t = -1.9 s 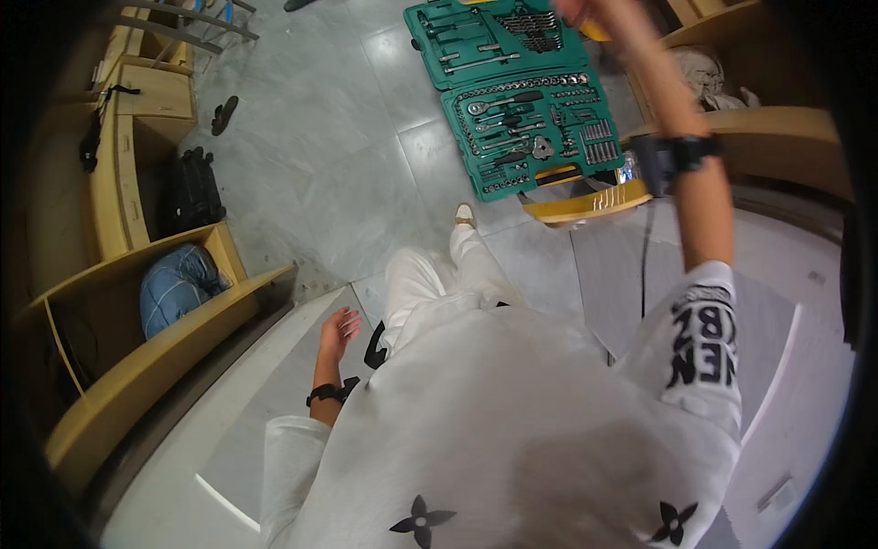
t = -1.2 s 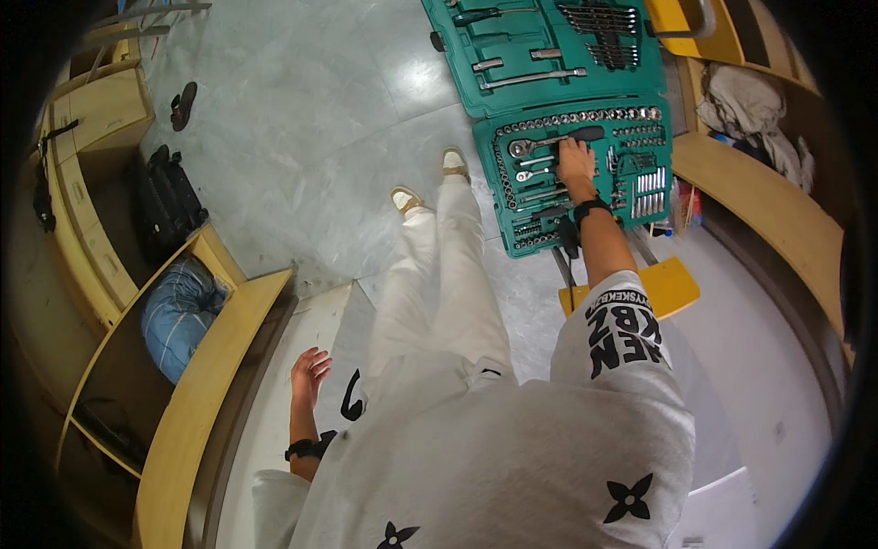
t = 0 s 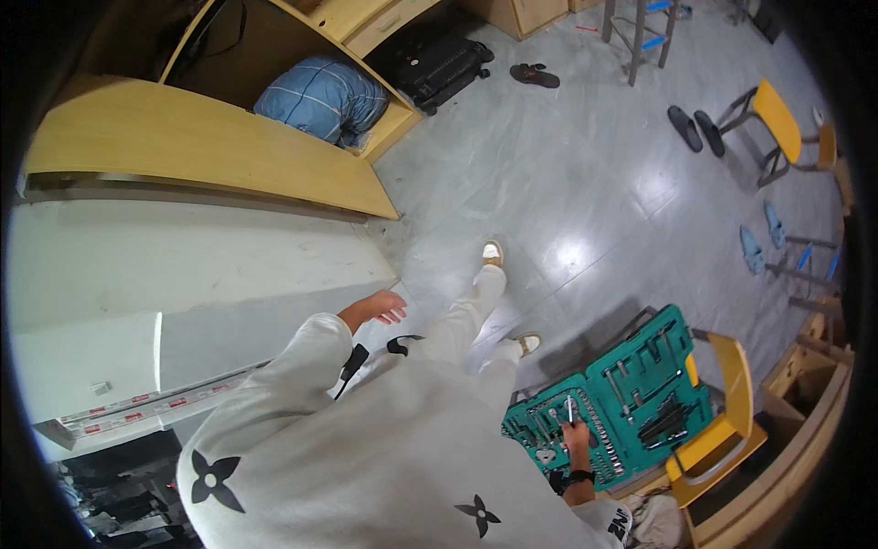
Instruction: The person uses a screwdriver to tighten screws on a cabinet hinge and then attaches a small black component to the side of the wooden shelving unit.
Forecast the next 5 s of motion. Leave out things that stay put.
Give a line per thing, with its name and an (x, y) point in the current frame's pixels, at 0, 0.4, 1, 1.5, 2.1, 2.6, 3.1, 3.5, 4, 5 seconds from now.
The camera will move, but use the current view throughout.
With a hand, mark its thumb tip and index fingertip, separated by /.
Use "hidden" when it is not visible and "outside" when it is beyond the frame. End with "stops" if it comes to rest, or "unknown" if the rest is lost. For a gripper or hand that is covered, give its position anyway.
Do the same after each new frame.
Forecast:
green-handled screwdriver: (572, 420) (583, 322) (559, 82) (541, 16) hidden hidden hidden hidden outside outside
left hand: (405, 303)/(406, 306) (320, 221)/(325, 223) (405, 119)/(410, 126) (366, 33)/(368, 35) (338, 20)/(335, 24) (319, 14)/(318, 19) (313, 20)/(312, 23) (329, 9)/(330, 12) outside outside
right hand: (568, 423)/(571, 426) (575, 318)/(576, 332) (542, 70)/(546, 82) (534, 11)/(514, 0) (547, 26)/(541, 24) (573, 38)/(577, 36) (596, 51)/(601, 50) (591, 37)/(593, 37) outside outside

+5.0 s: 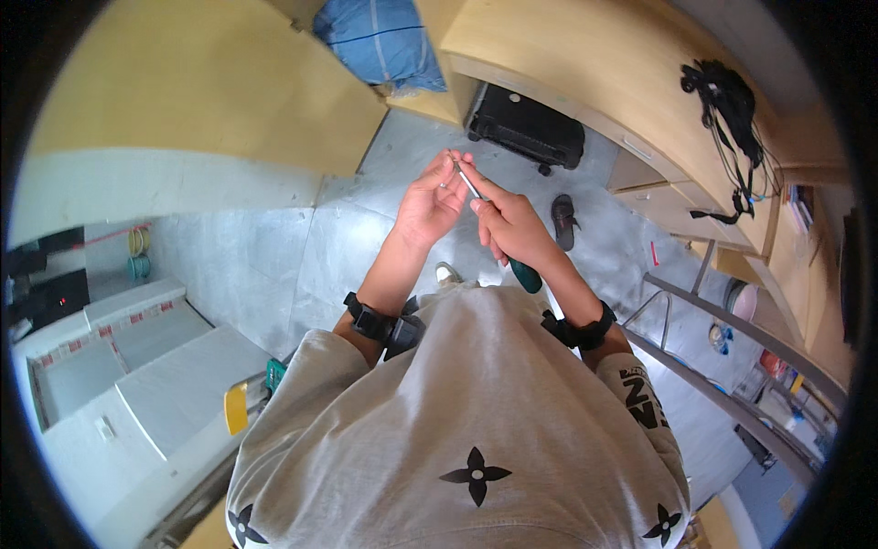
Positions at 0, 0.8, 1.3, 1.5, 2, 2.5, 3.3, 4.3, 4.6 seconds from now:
green-handled screwdriver: (494, 220) (371, 234) (375, 150) (367, 131) (394, 121) (393, 107) stops
small metal screw: (454, 161) (348, 183) hidden hidden hidden hidden hidden hidden hidden
left hand: (447, 159)/(451, 151) (341, 185)/(348, 178) (336, 136)/(340, 137) (336, 120)/(343, 118) (367, 136)/(370, 137) (357, 175)/(360, 176) (373, 151)/(376, 152) (377, 103)/(381, 101) (377, 97)/(383, 98)
right hand: (479, 206)/(463, 164) (353, 212)/(338, 180) (357, 144)/(344, 127) (350, 125)/(341, 114) (383, 119)/(370, 114) (383, 100)/(377, 92) (384, 102)/(376, 96) (384, 103)/(380, 103) (393, 103)/(394, 105)

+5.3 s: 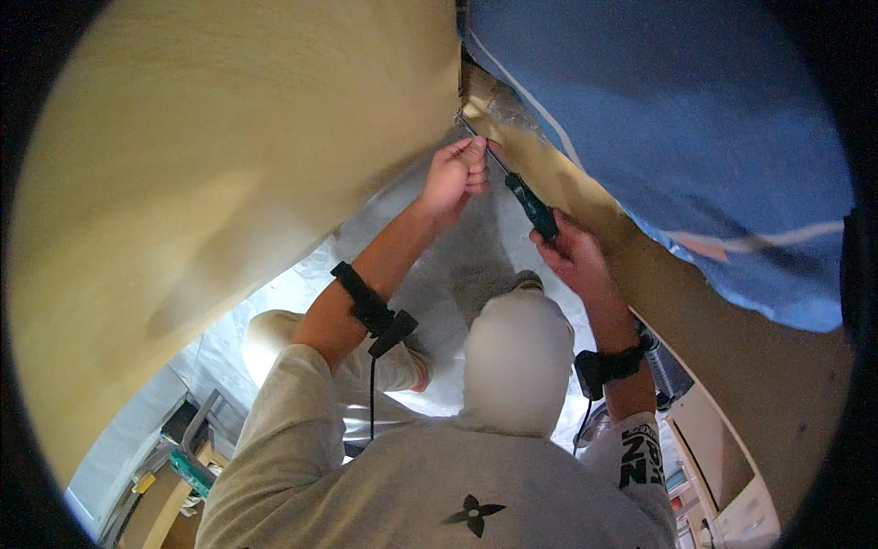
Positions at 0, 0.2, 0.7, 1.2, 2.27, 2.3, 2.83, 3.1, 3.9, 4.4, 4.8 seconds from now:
green-handled screwdriver: (510, 178) (523, 172) (512, 184) (511, 179) (510, 182) (510, 182) (502, 180) (503, 182) (499, 183) (490, 186) (492, 188)
left hand: (483, 139)/(497, 147) (494, 141)/(501, 145) (359, 287)/(364, 306) (152, 448)/(155, 463) (479, 139)/(495, 147) (480, 137)/(496, 145) (469, 131)/(482, 137) (466, 123)/(478, 131) stops
right hand: (560, 209)/(538, 212) (548, 214)/(559, 189) (543, 213)/(531, 215) (524, 223)/(526, 202) (518, 211)/(511, 199) (518, 210)/(514, 195) (507, 216)/(509, 194) (507, 211)/(518, 180) (510, 211)/(510, 183) (509, 208)/(490, 198) (513, 209)/(498, 202)

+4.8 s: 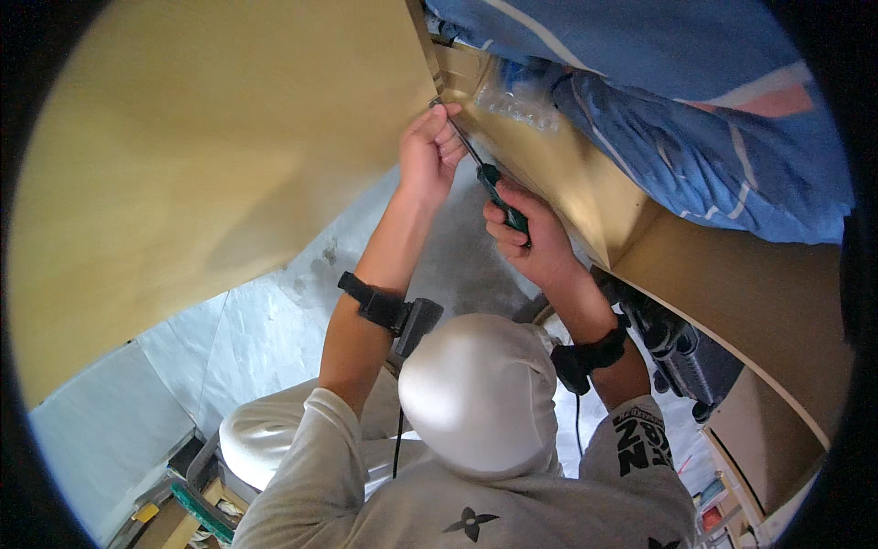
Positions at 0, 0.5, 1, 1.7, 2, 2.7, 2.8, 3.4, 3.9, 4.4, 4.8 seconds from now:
green-handled screwdriver: (484, 170) (487, 159) (480, 165) (477, 168) (487, 162) (509, 184) (509, 199) (510, 214) (513, 216) (511, 214) (506, 198)
small metal screw: hidden hidden hidden hidden hidden hidden (470, 140) (454, 155) (451, 162) (450, 160) (452, 130)
left hand: (445, 103)/(462, 106) (432, 100)/(450, 104) (431, 101)/(446, 107) (433, 101)/(450, 108) (436, 103)/(453, 112) (451, 150)/(459, 155) (429, 147)/(435, 151) (445, 151)/(453, 151) (447, 157)/(453, 160) (448, 154)/(451, 158) (443, 128)/(452, 123)
right hand: (510, 189)/(492, 185) (495, 193)/(488, 171) (490, 190)/(496, 146) (487, 190)/(496, 153) (485, 192)/(484, 169) (514, 204)/(506, 179) (515, 217)/(508, 194) (516, 235)/(507, 209) (520, 236)/(516, 208) (521, 236)/(508, 215) (512, 222)/(511, 191)

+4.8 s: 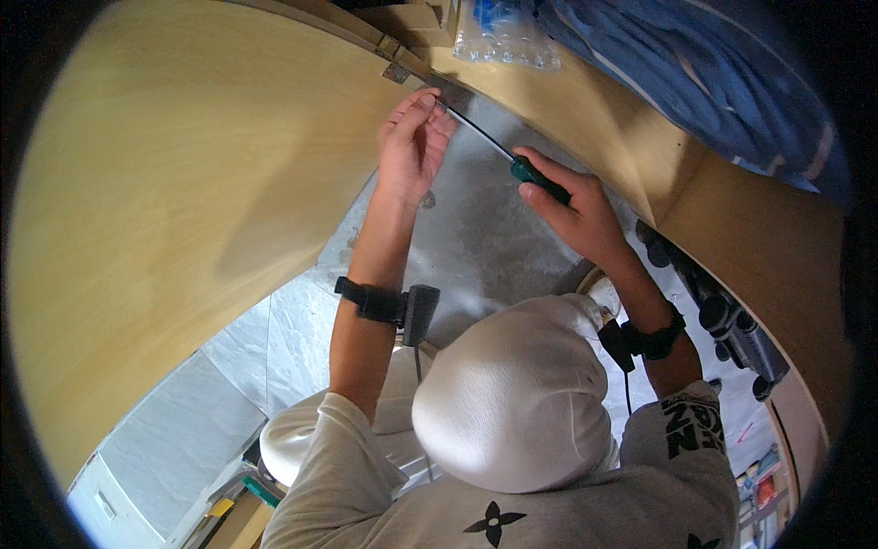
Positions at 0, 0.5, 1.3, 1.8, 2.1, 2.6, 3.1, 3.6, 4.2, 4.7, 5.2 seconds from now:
green-handled screwdriver: (516, 163) (490, 145) (484, 141) (490, 131) (499, 128) (473, 134) (489, 125) stops
small metal screw: (436, 97) (415, 86) hidden hidden hidden hidden hidden hidden hidden hidden hidden
left hand: (425, 97)/(436, 89) (406, 87)/(419, 83) (424, 88)/(438, 71) (437, 87)/(451, 75) (465, 99)/(483, 89) (445, 103)/(464, 101) (478, 128)/(500, 110) (490, 127)/(509, 118) (485, 132)/(502, 112) (473, 125)/(493, 109) (487, 120)/(499, 114)
right hand: (527, 191)/(521, 153) (500, 168)/(498, 134) (504, 154)/(486, 153) (534, 177)/(543, 150) (562, 154)/(542, 159) (505, 187)/(502, 184) (550, 171)/(554, 150) (532, 179)/(546, 148) (541, 172)/(531, 166) (534, 168)/(536, 151) (522, 185)/(530, 153)

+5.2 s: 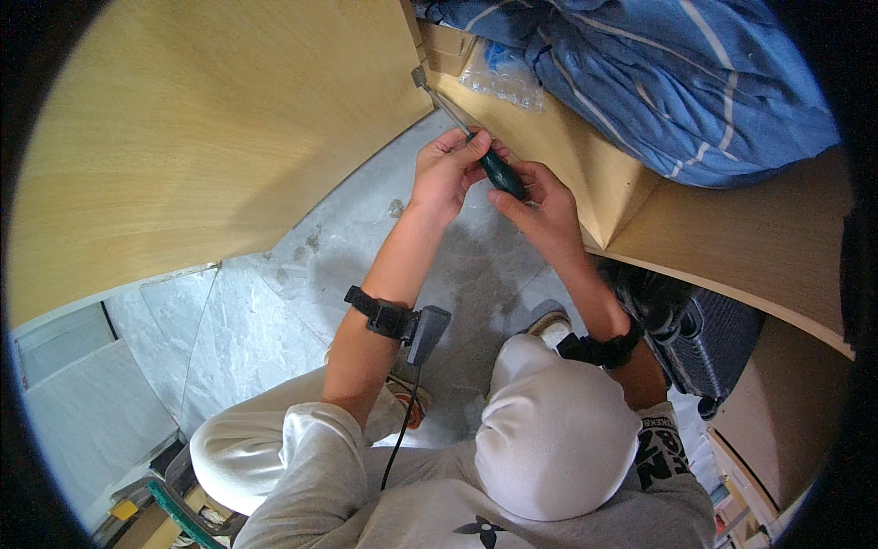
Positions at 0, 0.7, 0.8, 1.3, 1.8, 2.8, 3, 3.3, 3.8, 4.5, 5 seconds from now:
right hand: (498, 189)/(507, 167) (505, 180)/(496, 177) (497, 190)/(506, 174) (516, 173)/(503, 171) (502, 181)/(511, 167) (498, 184)/(508, 167) (502, 181)/(511, 167) (514, 174)/(499, 177) (480, 203)/(501, 171) (517, 164)/(486, 182) (498, 187)/(506, 180)

